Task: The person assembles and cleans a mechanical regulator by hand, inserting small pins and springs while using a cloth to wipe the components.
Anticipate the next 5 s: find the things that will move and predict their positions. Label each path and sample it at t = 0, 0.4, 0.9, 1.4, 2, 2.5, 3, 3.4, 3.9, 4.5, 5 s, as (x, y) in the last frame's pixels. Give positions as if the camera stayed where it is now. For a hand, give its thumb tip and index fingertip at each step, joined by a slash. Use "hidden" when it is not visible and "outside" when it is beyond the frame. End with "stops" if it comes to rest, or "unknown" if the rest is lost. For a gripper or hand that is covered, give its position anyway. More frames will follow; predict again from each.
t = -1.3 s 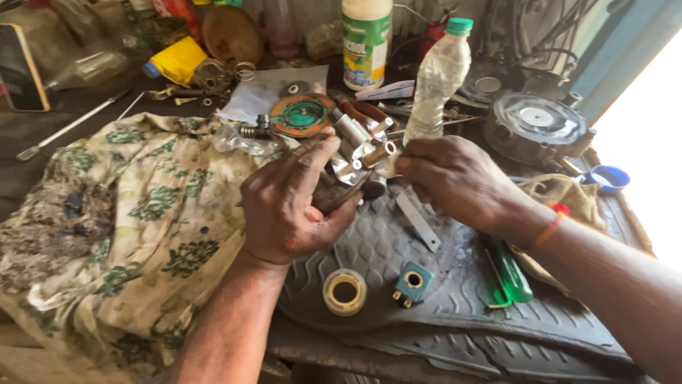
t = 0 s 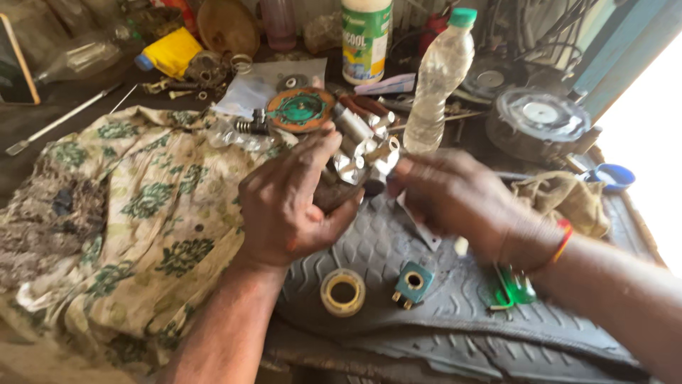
silver open-end wrench: (405, 183) (395, 139) (399, 153) (404, 160) (398, 176) (397, 146) (395, 134) (397, 166) (391, 173) (396, 188) (399, 147)
right hand: (392, 166)/(383, 192) (395, 147)/(391, 145) (399, 157)/(393, 153) (399, 166)/(395, 189) (388, 166)/(381, 191) (381, 157)/(381, 164) (395, 146)/(390, 136) (390, 155)/(385, 187) (385, 161)/(383, 176) (396, 178)/(390, 201) (397, 151)/(395, 144)

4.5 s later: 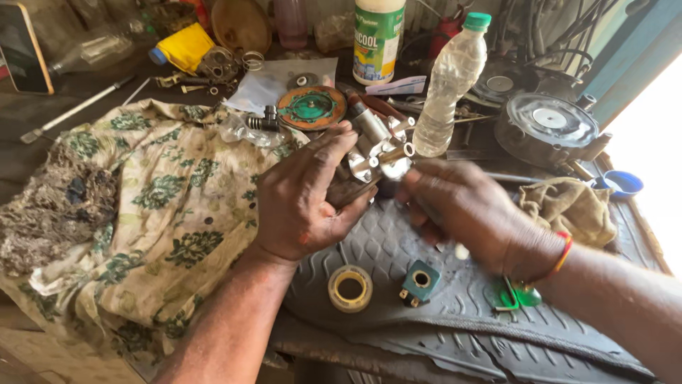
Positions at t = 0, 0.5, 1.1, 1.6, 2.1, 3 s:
metal regulator body with brass fitting: (365, 156) (367, 154) (361, 155) (374, 163) (389, 161) (358, 150)
silver open-end wrench: (410, 187) (414, 146) (411, 156) (428, 164) (447, 153) (421, 157)
left hand: (370, 182)/(349, 131) (374, 186)/(351, 131) (369, 181)/(343, 128) (382, 194)/(350, 133) (392, 204)/(364, 160) (374, 181)/(341, 135)
right hand: (411, 176)/(403, 199) (413, 150)/(411, 143) (404, 162)/(419, 154) (411, 179)/(427, 155) (431, 147)/(436, 145) (428, 151)/(430, 154)

